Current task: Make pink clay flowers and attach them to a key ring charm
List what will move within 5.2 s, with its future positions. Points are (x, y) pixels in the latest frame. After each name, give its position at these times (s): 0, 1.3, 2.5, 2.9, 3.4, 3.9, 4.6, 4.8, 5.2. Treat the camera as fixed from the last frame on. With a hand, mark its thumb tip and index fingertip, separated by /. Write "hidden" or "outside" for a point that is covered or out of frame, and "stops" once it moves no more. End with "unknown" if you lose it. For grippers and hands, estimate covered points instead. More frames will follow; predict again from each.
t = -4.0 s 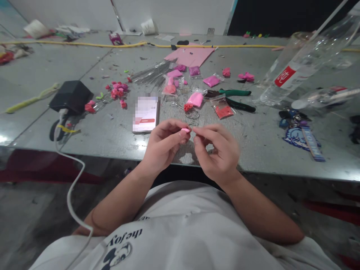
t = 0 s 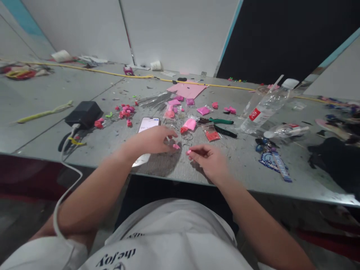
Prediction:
key ring charm with red flowers: (185, 132) (180, 129) (182, 130) (179, 124) (180, 125) stops
left hand: (177, 148)/(177, 142) (184, 130)/(178, 132) (174, 127)/(176, 130) (173, 122)/(175, 124) (172, 122)/(176, 125) stops
right hand: (186, 153)/(189, 152) (182, 127)/(183, 130) (193, 122)/(195, 123) (187, 125)/(190, 124) (184, 127)/(189, 125) (184, 128)/(187, 127) (185, 128)/(188, 126) stops

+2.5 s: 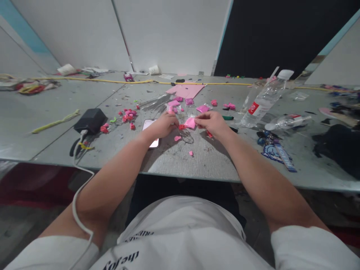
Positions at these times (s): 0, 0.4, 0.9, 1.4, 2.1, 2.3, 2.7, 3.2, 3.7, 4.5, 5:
key ring charm with red flowers: (183, 129) (180, 122) (181, 123) (181, 126) (181, 125) (182, 125) (184, 125) (183, 124) (185, 123) stops
left hand: (175, 126)/(177, 129) (174, 121)/(176, 123) (173, 122)/(176, 124) (176, 122)/(179, 124) (175, 122)/(178, 125) (174, 122)/(178, 125) (175, 122)/(179, 125) (175, 121)/(178, 124) (178, 121)/(180, 124) (176, 119)/(179, 123) (178, 117)/(178, 113)
right hand: (193, 121)/(195, 120) (187, 123)/(190, 122) (184, 126)/(189, 123) (184, 126)/(187, 125) (186, 126)/(188, 124) (185, 125)/(186, 124) (186, 123)/(187, 123) (185, 123)/(187, 124) (189, 124)/(188, 124) (188, 120)/(189, 121) (189, 118)/(191, 119)

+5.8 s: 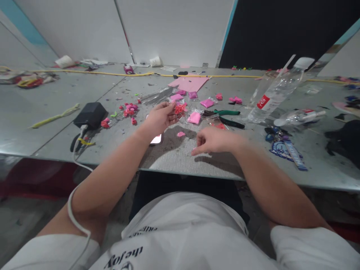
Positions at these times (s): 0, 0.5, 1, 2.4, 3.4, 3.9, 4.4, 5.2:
small pink clay flower: (193, 152) (191, 124) (191, 113) (193, 110) (194, 111) (194, 110) (193, 109) (195, 111)
key ring charm with red flowers: (180, 110) (181, 114) (184, 116) (186, 115) (187, 115) (187, 115) (186, 113) (188, 116)
left hand: (179, 101)/(171, 108) (181, 106)/(175, 111) (185, 111)/(180, 112) (186, 112)/(180, 111) (186, 112)/(180, 112) (186, 110)/(180, 111) (185, 108)/(179, 110) (187, 112)/(181, 112)
right hand: (192, 156)/(202, 150) (189, 130)/(192, 129) (189, 114)/(190, 114) (190, 111)/(190, 112) (191, 112)/(191, 113) (192, 114)/(192, 114) (192, 116)/(192, 114) (193, 117)/(194, 117)

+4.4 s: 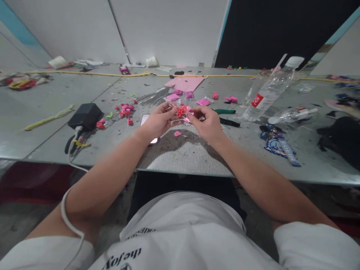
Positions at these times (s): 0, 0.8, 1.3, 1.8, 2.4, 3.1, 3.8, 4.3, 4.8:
small pink clay flower: (188, 109) (191, 111) (187, 113) (189, 115) (189, 116) (188, 119) (182, 110) (188, 145) (189, 140)
key ring charm with red flowers: (182, 113) (184, 115) (181, 115) (183, 118) (183, 117) (182, 117) (175, 110) (183, 145) (184, 140)
left hand: (180, 108)/(175, 109) (183, 111)/(177, 112) (181, 111)/(177, 110) (182, 112)/(179, 111) (182, 113)/(179, 111) (181, 113)/(178, 111) (176, 107)/(172, 106) (184, 140)/(182, 138) (181, 127)/(179, 126)
right hand: (188, 115)/(188, 113) (189, 116)/(190, 116) (190, 113)/(190, 117) (185, 113)/(189, 120) (186, 113)/(189, 120) (191, 118)/(187, 119) (193, 117)/(190, 117) (184, 126)/(185, 127) (189, 118)/(187, 121)

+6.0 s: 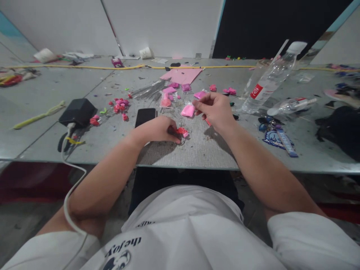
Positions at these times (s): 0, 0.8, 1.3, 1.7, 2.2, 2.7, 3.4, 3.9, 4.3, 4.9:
small pink clay flower: (186, 134) (182, 136) (181, 131) (181, 131) (181, 131) (180, 132) (182, 131) (183, 131) (183, 129) (185, 124)
key ring charm with red flowers: (182, 133) (178, 133) (177, 128) (178, 128) (178, 128) (178, 128) (179, 128) (180, 127) (180, 127) (181, 122)
left hand: (181, 144)/(175, 136) (179, 144)/(170, 133) (178, 139)/(169, 129) (178, 139)/(169, 128) (178, 140)/(169, 128) (179, 139)/(170, 128) (180, 140)/(170, 129) (180, 139)/(170, 129) (180, 137)/(169, 129) (182, 134)/(177, 131)
right hand: (189, 100)/(198, 104) (185, 107)/(194, 110) (184, 129)/(188, 125) (180, 133)/(184, 129) (180, 134)/(184, 129) (179, 135)/(184, 129) (181, 133)/(183, 127) (177, 138)/(182, 132) (181, 133)/(183, 132) (182, 127)/(186, 128)

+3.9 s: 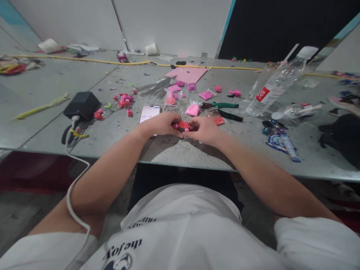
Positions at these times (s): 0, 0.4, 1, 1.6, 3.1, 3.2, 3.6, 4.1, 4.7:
small pink clay flower: (187, 130) (188, 128) (190, 123) (187, 123) (188, 114) stops
key ring charm with red flowers: (184, 126) (184, 126) (186, 121) (183, 121) (186, 109) stops
left hand: (183, 138)/(174, 127) (184, 136)/(174, 127) (187, 133)/(181, 129) (186, 132)/(175, 126) (191, 116)/(186, 118) (191, 115)/(186, 118) (189, 113)/(186, 117) (189, 115)/(185, 119) (190, 117)/(182, 120)
right hand: (181, 136)/(187, 131) (185, 132)/(187, 131) (186, 126)/(190, 127) (182, 129)/(187, 123) (186, 114)/(190, 116) (186, 114)/(190, 116) (187, 112)/(192, 114) (187, 113)/(192, 115) (184, 116)/(189, 119)

